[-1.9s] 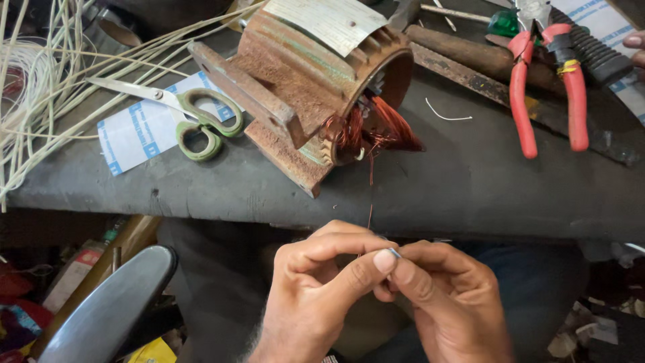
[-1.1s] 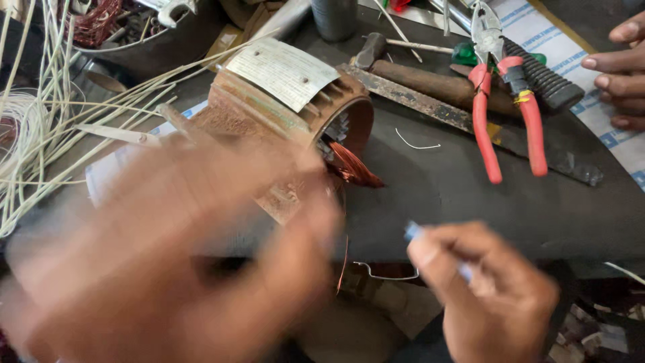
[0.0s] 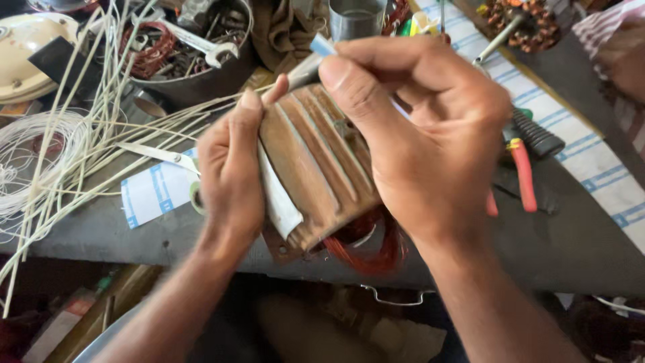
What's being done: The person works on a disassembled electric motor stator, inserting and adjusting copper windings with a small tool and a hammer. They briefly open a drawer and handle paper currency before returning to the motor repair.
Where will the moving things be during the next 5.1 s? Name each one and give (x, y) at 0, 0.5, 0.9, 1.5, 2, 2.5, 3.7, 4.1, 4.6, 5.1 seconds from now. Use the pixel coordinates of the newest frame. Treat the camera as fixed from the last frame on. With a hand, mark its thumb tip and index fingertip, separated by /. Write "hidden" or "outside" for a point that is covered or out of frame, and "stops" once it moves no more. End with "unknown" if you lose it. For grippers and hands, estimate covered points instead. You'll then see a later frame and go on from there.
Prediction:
small folded blue-white insulation strip: (355, 72) (439, 138) (423, 204) (405, 203) (398, 198) (387, 195) hidden hidden hidden hidden
left hand: (251, 84)/(293, 96) (223, 163)/(259, 131) (274, 123)/(289, 105) (291, 124)/(302, 108) (292, 126)/(302, 110) (293, 126)/(301, 113) (294, 131)/(306, 118) (296, 131)/(304, 117) (294, 133)/(301, 119) (288, 130)/(298, 115)
right hand: (339, 69)/(342, 71) (415, 127)/(422, 111) (401, 200)/(414, 184) (375, 188)/(392, 180) (375, 191)/(388, 187) (372, 189)/(382, 181) (383, 194)/(387, 188) (380, 197)/(378, 182) (382, 189)/(387, 189) (377, 193)/(387, 188)

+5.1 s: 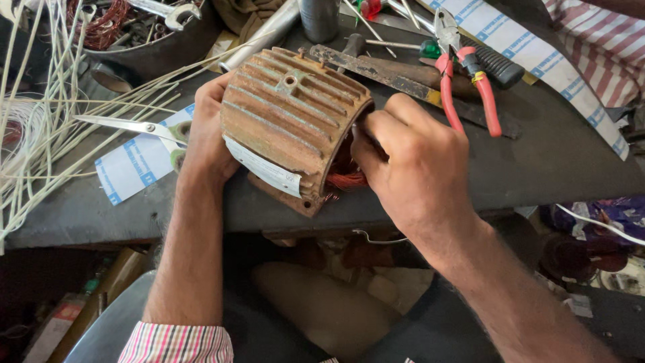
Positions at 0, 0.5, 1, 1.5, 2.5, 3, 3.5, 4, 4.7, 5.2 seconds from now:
rusty finned motor stator with copper windings: (293, 127) (303, 124) (306, 123) (302, 126) (292, 124) stops
small folded blue-white insulation strip: hidden hidden hidden hidden (391, 136) (409, 239) (393, 245) (403, 245) (417, 243) (396, 243)
left hand: (263, 90)/(270, 74) (269, 88)/(273, 80) (268, 90)/(272, 85) (266, 93)/(270, 86) (247, 208)/(227, 190) (409, 260)/(392, 234) (387, 253)/(392, 230) (400, 261)/(403, 233) (410, 254)/(421, 244) (378, 250)/(385, 233)
right hand: (358, 137)/(367, 130) (352, 136)/(358, 125) (357, 140)/(357, 131) (357, 129)/(362, 123) (413, 145)/(415, 129) (418, 244)/(412, 208) (405, 252)/(402, 240) (408, 260)/(409, 244) (424, 258)/(422, 242) (407, 254)/(401, 240)

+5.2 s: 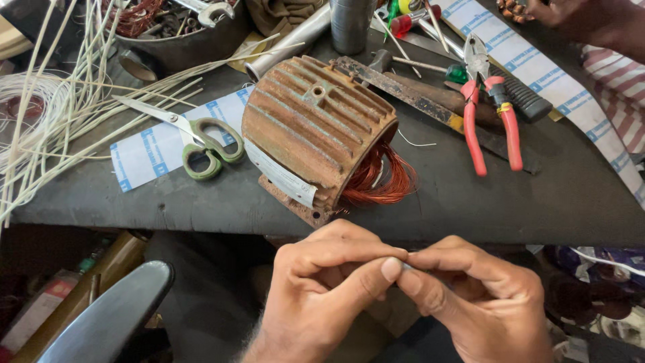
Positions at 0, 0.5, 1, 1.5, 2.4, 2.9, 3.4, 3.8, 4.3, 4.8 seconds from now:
small folded blue-white insulation strip: (406, 267) (405, 171) (406, 168) (400, 164) (398, 166) (402, 164) (407, 163) (403, 161) (417, 165) (424, 270)
left hand: (389, 274)/(397, 257) (305, 249)/(308, 227) (309, 263)/(312, 242) (358, 274)/(361, 249) (414, 298)/(414, 268) (400, 304)/(401, 273) (341, 280)/(341, 253) (230, 157)/(228, 133) (335, 247)/(328, 218) (418, 287)/(426, 263)
right hand: (415, 279)/(410, 264) (379, 158)/(389, 141) (370, 151)/(388, 142) (369, 150)/(387, 140) (370, 149)/(382, 140) (374, 150)/(379, 146) (383, 151)/(390, 140) (379, 152)/(394, 147) (394, 158)/(401, 140) (444, 278)/(430, 272)

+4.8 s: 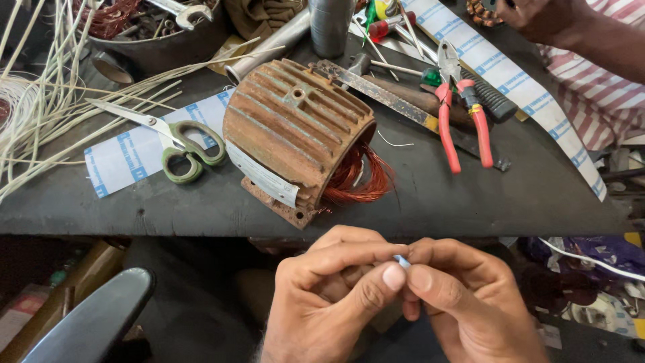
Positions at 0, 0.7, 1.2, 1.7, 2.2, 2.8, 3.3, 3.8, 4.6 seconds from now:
small folded blue-white insulation strip: (402, 262) (410, 272) (403, 274) (398, 275) (405, 254) (376, 253) hidden hidden hidden
left hand: (396, 277)/(404, 254) (410, 290)/(412, 270) (379, 265)/(379, 258) (376, 258)/(377, 253) (411, 267)/(413, 246) (383, 254)/(382, 244) (353, 266)/(354, 253) (356, 264)/(361, 249) (352, 267)/(363, 258)
right hand: (422, 270)/(409, 265) (415, 287)/(411, 275) (396, 279)/(401, 263) (397, 274)/(399, 256) (410, 268)/(407, 258) (421, 169)/(421, 161) (386, 251)/(391, 242) (455, 79)/(457, 75) outside

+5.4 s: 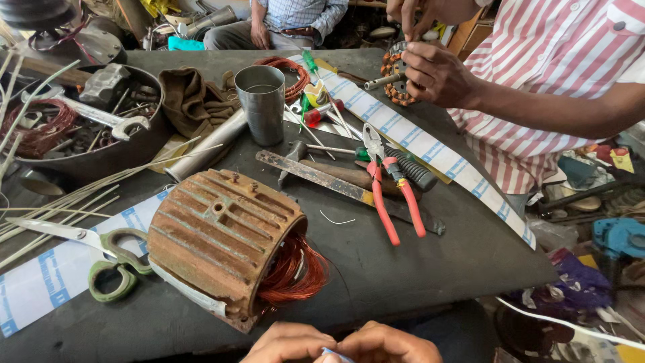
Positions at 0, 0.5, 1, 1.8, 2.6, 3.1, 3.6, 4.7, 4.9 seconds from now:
small folded blue-white insulation strip: (336, 355) (334, 355) (338, 334) (346, 336) (322, 257) (316, 254) (316, 250) (322, 256) (323, 255)
left hand: (326, 360)/(324, 342) (329, 353)/(322, 340) (336, 346)/(334, 334) (325, 341)/(329, 326) (191, 207)/(196, 181) (219, 210)/(225, 186) stops
right hand: (352, 358)/(347, 346) (350, 361)/(342, 348) (356, 353)/(349, 346) (352, 349)/(350, 324) (288, 244)/(309, 243) (284, 244)/(311, 242) (285, 240)/(303, 237) (291, 241)/(304, 237) (294, 242)/(305, 238)

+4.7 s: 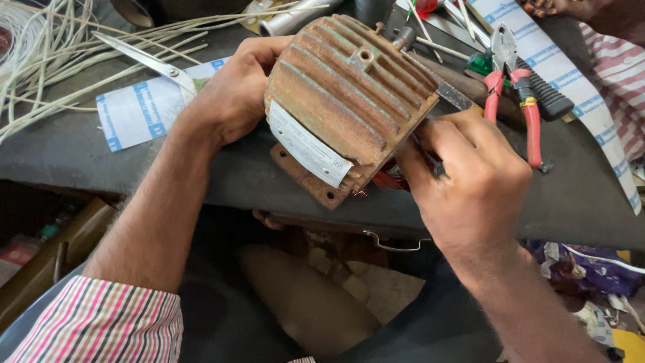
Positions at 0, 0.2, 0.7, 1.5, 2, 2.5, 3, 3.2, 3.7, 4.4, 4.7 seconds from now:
small folded blue-white insulation strip: (431, 159) (432, 159) (427, 143) (430, 147) (431, 157) (428, 145) (428, 161) (428, 143) (428, 149) (435, 145) (440, 161)
left hand: (316, 85)/(326, 65) (315, 88)/(324, 65) (314, 84)/(324, 64) (311, 79)/(320, 63) (307, 75)/(318, 66) (307, 76)/(314, 65) (310, 78)/(319, 68) (310, 79)/(319, 65) (309, 78)/(318, 70) (316, 90)/(321, 69) (314, 86)/(319, 64)
right hand: (398, 136)/(418, 134) (400, 138)/(417, 135) (402, 136)/(421, 121) (399, 138)/(423, 112) (406, 138)/(416, 125) (405, 136)/(422, 123) (406, 136)/(413, 134) (401, 141)/(422, 124) (411, 146)/(423, 123) (416, 142)/(427, 123) (412, 132)/(418, 126)

